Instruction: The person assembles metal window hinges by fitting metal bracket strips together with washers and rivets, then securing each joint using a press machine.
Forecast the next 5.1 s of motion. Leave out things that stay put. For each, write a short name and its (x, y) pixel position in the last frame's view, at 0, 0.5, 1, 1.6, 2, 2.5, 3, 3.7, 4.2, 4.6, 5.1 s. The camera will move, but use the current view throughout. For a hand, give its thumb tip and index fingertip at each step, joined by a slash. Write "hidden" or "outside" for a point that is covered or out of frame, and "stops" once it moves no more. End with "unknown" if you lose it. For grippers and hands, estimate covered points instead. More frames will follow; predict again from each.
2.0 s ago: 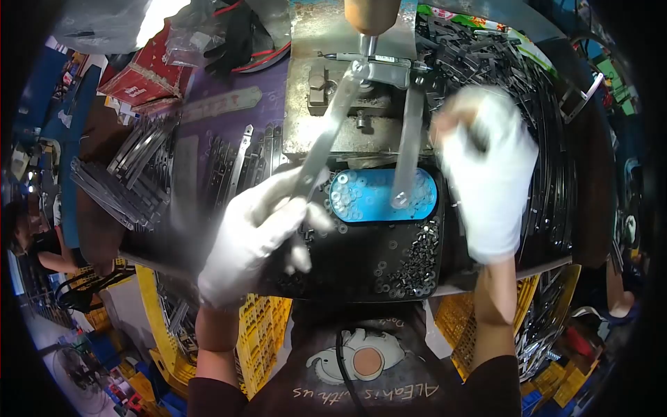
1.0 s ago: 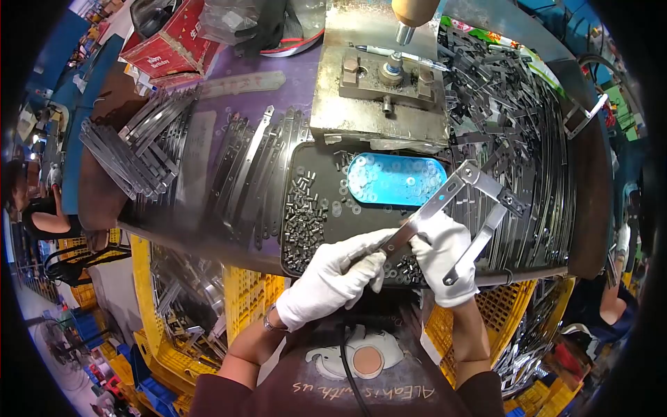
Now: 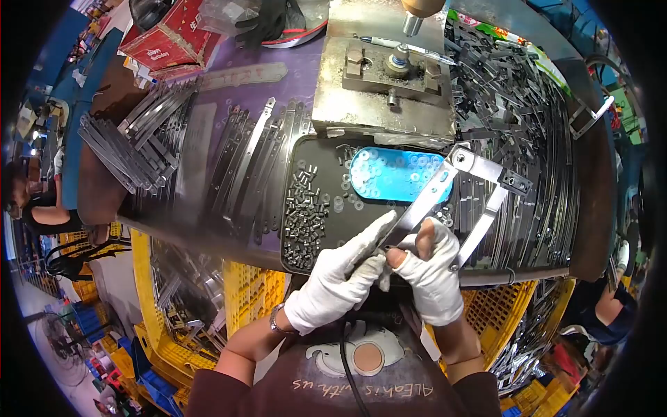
steel hinge linkage with long arm: (396, 235) (390, 238) (384, 235) (386, 228) (326, 199) (369, 212) (352, 193) (376, 157) (385, 142) (420, 45) (419, 35)
flat steel link strip: hidden hidden hidden hidden hidden hidden hidden (412, 202) (413, 193) (440, 106) (437, 89)
left hand: (382, 259)/(386, 215) (383, 259)/(384, 210) (378, 247)/(370, 188) (375, 245)/(374, 201) (319, 220)/(327, 197) (363, 245)/(366, 216) (350, 207)/(353, 193) (368, 179)/(377, 170) (374, 162)/(385, 158) (399, 69)/(407, 72) (394, 49)/(405, 73)
right hand: (387, 251)/(417, 252) (383, 252)/(424, 264) (378, 244)/(370, 220) (376, 247)/(378, 235) (391, 252)/(393, 246) (379, 243)/(382, 228) (473, 204)/(481, 206) (422, 236)/(412, 198) (424, 225)/(415, 188) (445, 148)/(441, 113) (450, 125)/(445, 104)

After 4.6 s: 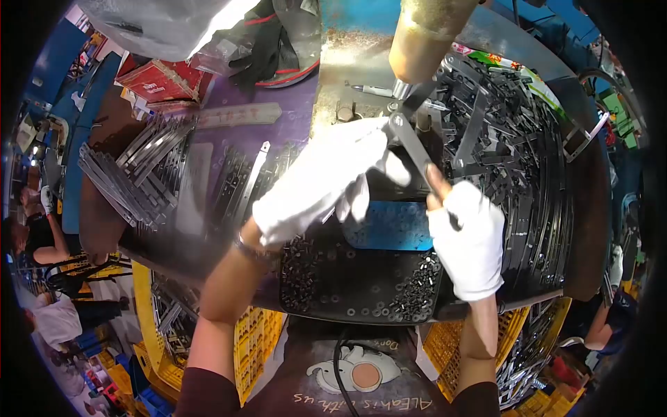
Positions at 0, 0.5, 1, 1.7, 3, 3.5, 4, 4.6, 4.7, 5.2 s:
steel hinge linkage with long arm: (409, 106) (408, 96) (387, 128) (379, 234) (417, 268) (416, 268) (425, 278) (305, 160) (303, 161) (381, 216)
flat steel link strip: (427, 167) (424, 152) (438, 173) (350, 279) (373, 308) (369, 308) (377, 311) (277, 235) (279, 229) (352, 266)
left hand: (385, 143)/(395, 135) (381, 119)/(394, 136) (349, 160)/(373, 163) (348, 292)/(360, 278) (370, 319)/(382, 282) (367, 319)/(382, 282) (369, 321)/(384, 284) (277, 249)/(278, 218) (277, 248)/(278, 218) (347, 287)/(354, 260)
right hand: (431, 208)/(428, 175) (435, 189)/(431, 167) (438, 235)/(449, 215) (401, 283)/(398, 276) (380, 303)/(398, 300) (374, 306)/(398, 298) (384, 328)/(411, 311) (404, 231)/(413, 227) (403, 229)/(413, 225) (359, 288)/(353, 274)

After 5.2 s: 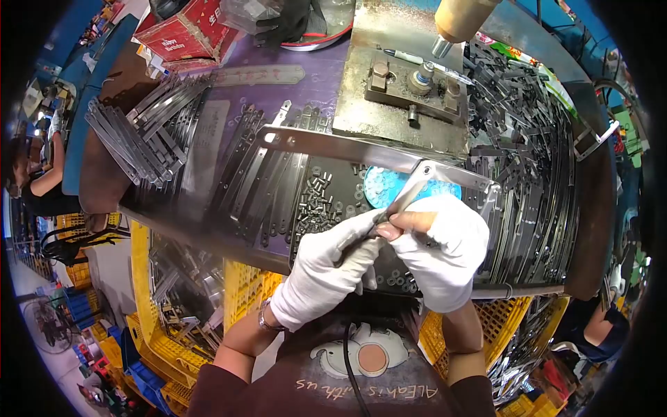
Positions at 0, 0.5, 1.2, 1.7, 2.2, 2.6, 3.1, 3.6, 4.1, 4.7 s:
steel hinge linkage with long arm: (417, 166) (418, 167) (406, 114) (436, 69) (467, 57) (469, 54) (477, 58) (435, 146) (332, 193) (328, 147)
flat steel link strip: (384, 217) (377, 227) (381, 187) (422, 116) (405, 98) (412, 96) (412, 100) (398, 228) (338, 281) (382, 239)
left hand: (376, 241)/(384, 213) (369, 241)/(381, 211) (375, 213)/(383, 174) (419, 128)/(423, 117) (428, 67)/(437, 83) (426, 74)/(427, 108) (424, 68)/(430, 111) (444, 127)/(443, 143) (314, 171)/(337, 154) (347, 165)/(359, 151)
right hand: (390, 241)/(387, 222) (411, 240)/(411, 225) (411, 204)/(412, 187) (448, 143)/(456, 143) (457, 94)/(459, 80) (462, 90)/(463, 75) (463, 90)/(461, 85) (465, 179)/(467, 154) (546, 253)/(550, 249) (468, 280)/(472, 262)

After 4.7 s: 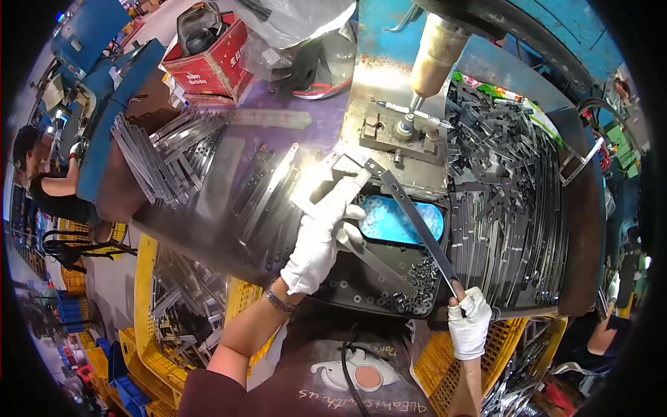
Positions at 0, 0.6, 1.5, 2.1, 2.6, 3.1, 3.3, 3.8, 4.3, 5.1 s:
steel hinge linkage with long arm: (328, 182) (310, 215) (250, 301) (338, 300) (346, 300) (366, 317) (369, 315) (386, 250) (382, 240) (292, 184)
flat steel link strip: (370, 257) (324, 285) (304, 273) (391, 276) (403, 274) (401, 273) (403, 264) (417, 198) (412, 192) (327, 178)
long slotted steel hinge track: (419, 224) (402, 228) (200, 227) (302, 236) (304, 233) (349, 283) (350, 273) (358, 203) (351, 198) (279, 208)
left hand: (342, 197)/(353, 187) (344, 246)/(354, 224) (204, 250)/(209, 275) (301, 248)/(305, 268) (314, 254)/(313, 268) (355, 298)/(347, 292) (359, 290)/(350, 283) (381, 193)/(374, 214) (370, 185)/(361, 208) (292, 284)/(323, 251)
right hand: (452, 299)/(454, 282) (440, 290)/(435, 275) (336, 268)/(340, 266) (429, 228)/(415, 235) (432, 243)/(423, 232) (411, 234)/(401, 227) (414, 221)/(405, 221) (419, 131)/(416, 142) (415, 123)/(410, 130) (321, 213)/(311, 230)

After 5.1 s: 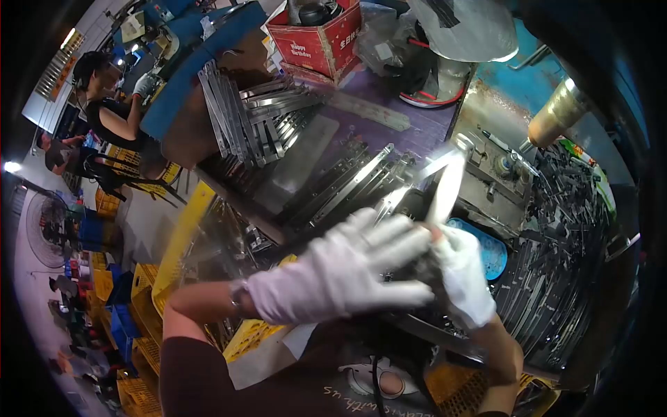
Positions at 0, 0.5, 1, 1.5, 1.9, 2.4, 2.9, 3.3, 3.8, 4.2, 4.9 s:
steel hinge linkage with long arm: (412, 188) (248, 113) (252, 104) hidden hidden hidden hidden hidden hidden hidden hidden
long slotted steel hinge track: (391, 206) (248, 113) (252, 104) hidden hidden hidden hidden hidden hidden hidden hidden
long steel strip with holes: hidden hidden hidden hidden hidden (365, 182) (375, 248) (389, 281) (379, 286) (392, 274) (429, 280)
left hand: (382, 283)/(429, 260) (262, 113)/(257, 108) (267, 113)/(256, 97) (279, 158)/(283, 137) (391, 146)/(379, 142) (393, 154)/(405, 137) (403, 240)/(417, 211) (421, 276)/(433, 255) (411, 286)/(427, 266) (430, 256)/(437, 242) (460, 266)/(467, 255)
right hand: (435, 224)/(412, 236) (464, 251)/(446, 252) (448, 250)/(433, 256) (458, 260)/(444, 266) (455, 275)/(439, 275) (427, 223)/(427, 224) (418, 240)/(415, 234) (429, 275)/(429, 256) (462, 262)/(465, 253) (469, 245)/(470, 242) (508, 249)/(514, 241)

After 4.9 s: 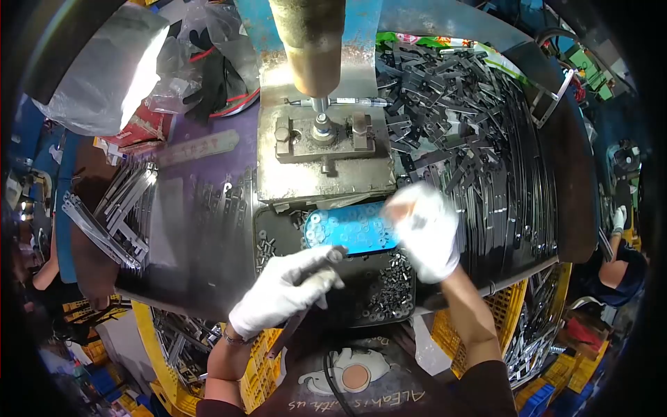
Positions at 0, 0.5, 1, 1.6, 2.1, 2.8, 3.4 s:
long steel strip with holes: (304, 304) (301, 287) (297, 284) (301, 224) (306, 218) (283, 261) (339, 297)
steel corner bracket with short arm: hidden (447, 181) (387, 201) (380, 110) (380, 104) (355, 157) (460, 219)
left hand: (329, 274)/(339, 250) (329, 249)/(337, 223) (329, 244)/(336, 214) (320, 161)/(331, 143) (319, 151)/(330, 149) (283, 279)/(292, 263) (330, 312)/(334, 271)
right hand: (387, 215)/(386, 204) (436, 185)/(439, 178) (378, 217)/(386, 210) (374, 126)/(374, 127) (371, 121)/(372, 127) (367, 261)/(384, 262) (339, 297)/(355, 285)

